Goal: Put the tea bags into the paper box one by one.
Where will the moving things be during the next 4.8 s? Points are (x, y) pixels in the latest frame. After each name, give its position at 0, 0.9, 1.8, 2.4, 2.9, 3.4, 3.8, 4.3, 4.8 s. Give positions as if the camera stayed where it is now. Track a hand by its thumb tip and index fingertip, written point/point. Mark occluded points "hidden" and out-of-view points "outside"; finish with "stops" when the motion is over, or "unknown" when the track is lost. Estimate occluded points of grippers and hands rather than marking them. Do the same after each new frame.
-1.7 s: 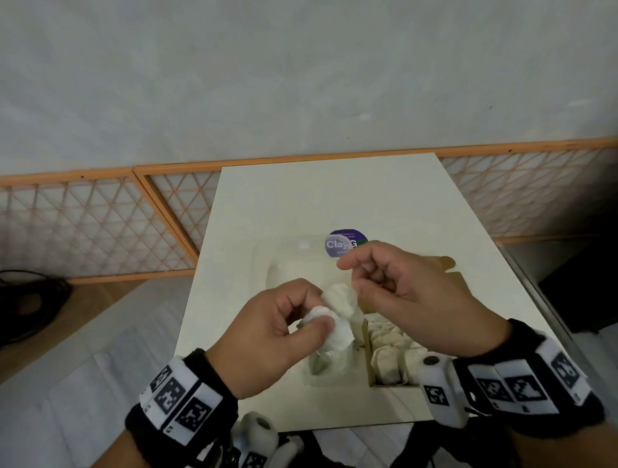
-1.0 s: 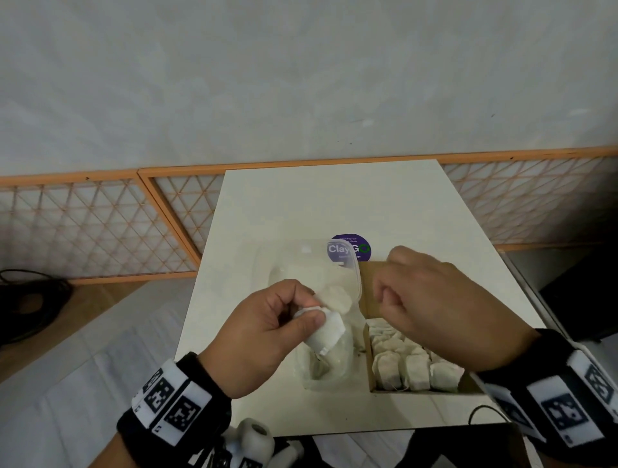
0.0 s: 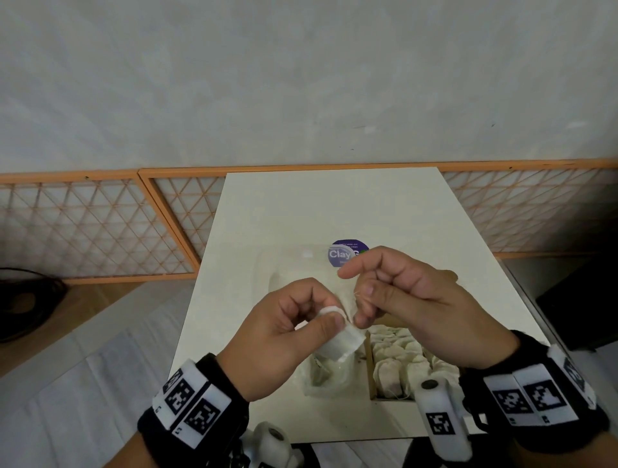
white tea bag: (340, 338) (309, 315) (299, 312) (306, 317) (305, 314) (329, 337) (335, 303) (306, 300) (335, 305)
left hand: (339, 318)/(333, 321) (308, 299)/(305, 303) (293, 296)/(291, 299) (301, 294)/(298, 308) (306, 301)/(307, 299) (329, 331)/(323, 333) (323, 302)/(323, 302) (298, 284)/(303, 285) (333, 295)/(336, 278)
right hand: (370, 285)/(345, 276) (348, 301)/(336, 292) (321, 362)/(318, 361) (365, 314)/(338, 311) (348, 290)/(353, 295) (383, 244)/(386, 251) (347, 281)/(343, 290) (368, 288)/(347, 265) (351, 292)/(336, 254)

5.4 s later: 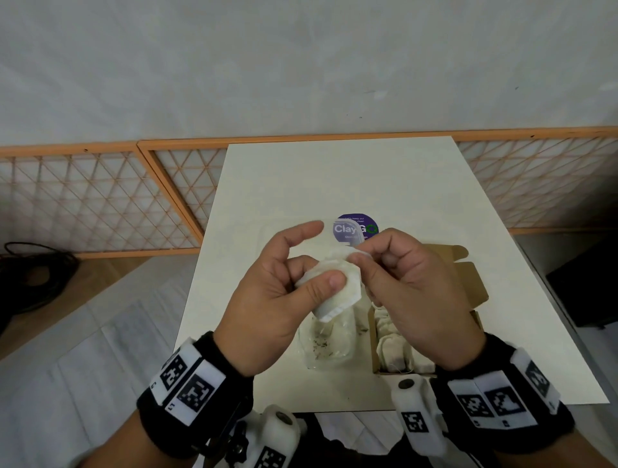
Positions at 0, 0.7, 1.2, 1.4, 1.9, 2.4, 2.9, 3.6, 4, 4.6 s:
white tea bag: (337, 289) (333, 271) (470, 279) (486, 310) (450, 359) (448, 357) (457, 353) stops
white tea bag: hidden hidden hidden hidden hidden hidden hidden (346, 303) (356, 302) (477, 307)
left hand: (336, 275)/(324, 232) (335, 258)/(334, 259) (336, 304)/(337, 307) (330, 315)/(335, 316) (325, 327)/(326, 334) (324, 329)/(330, 322) (322, 330)/(328, 321) (331, 304)/(333, 299) (334, 307)/(336, 305) (313, 322)/(304, 314)
right hand: (355, 257)/(356, 264) (340, 268)/(346, 262) (483, 271)/(485, 266) (497, 303)/(498, 302) (454, 347)/(451, 347) (449, 368)/(447, 346) (432, 344)/(439, 328) (366, 305)/(357, 287) (367, 289)/(367, 288) (484, 300)/(490, 300)

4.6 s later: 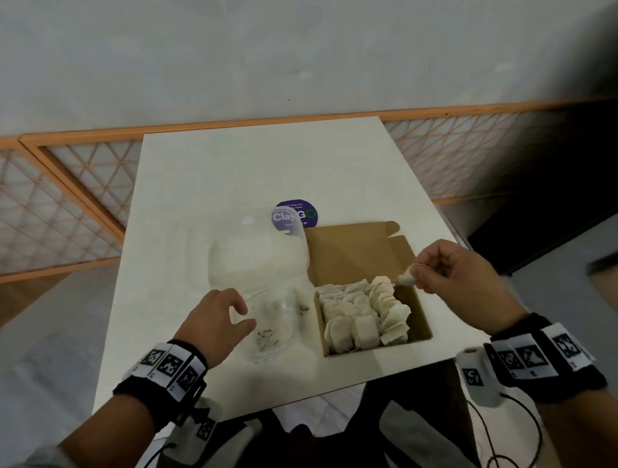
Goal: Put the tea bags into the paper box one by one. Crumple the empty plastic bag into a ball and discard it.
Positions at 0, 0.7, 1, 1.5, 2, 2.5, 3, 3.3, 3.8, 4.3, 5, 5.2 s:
white tea bag: (407, 278) (413, 283) (440, 282) (417, 289) hidden hidden hidden hidden hidden hidden hidden hidden
white tea bag: hidden hidden hidden hidden hidden hidden hidden hidden hidden (240, 286) (311, 290) (372, 273)
clear plastic bag: (270, 326) (270, 326) (270, 326) (270, 326) (270, 326) (270, 322) (276, 277) (258, 275) (258, 298) (267, 327) (283, 327) (283, 327)
left hand: (256, 318)/(245, 312) (241, 322)/(253, 314) (245, 322)/(253, 313) (246, 324)/(253, 315) (240, 320)/(253, 314) (237, 324)/(257, 293) (218, 290)/(249, 231) (198, 298)/(236, 260) (259, 293)/(262, 284) (231, 285)/(229, 284) (286, 281)/(286, 296) (281, 300)/(280, 311)
right hand: (413, 270)/(417, 269) (417, 276)/(416, 273) (448, 271)/(444, 263) (421, 280)/(421, 280) (395, 285)/(395, 285) (381, 285)/(390, 277) (301, 299)/(297, 237) (312, 276)/(297, 276) (283, 298)/(264, 299) (293, 325)/(293, 323) (312, 301)/(324, 300) (377, 281)/(383, 273)

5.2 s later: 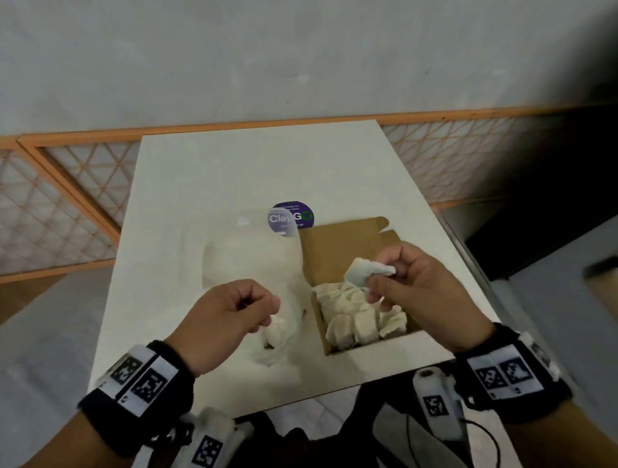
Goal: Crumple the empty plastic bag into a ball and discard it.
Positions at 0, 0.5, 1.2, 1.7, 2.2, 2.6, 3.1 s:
white tea bag: (365, 273) (409, 310) (390, 283) hidden hidden hidden hidden
clear plastic bag: (278, 333) (278, 333) (278, 333) (264, 323) (233, 264) (187, 212) (235, 240)
left hand: (274, 300)/(273, 312) (256, 332)/(252, 338) (252, 330)/(245, 336) (249, 325)/(250, 304) (262, 273)/(246, 263) (240, 222)/(228, 195) (257, 240)/(255, 181)
right hand: (369, 282)/(376, 274) (413, 303)/(413, 303) (390, 286)/(401, 279) (302, 352)/(286, 302) (265, 267)/(285, 256) (236, 211)/(246, 172) (274, 191)/(230, 212)

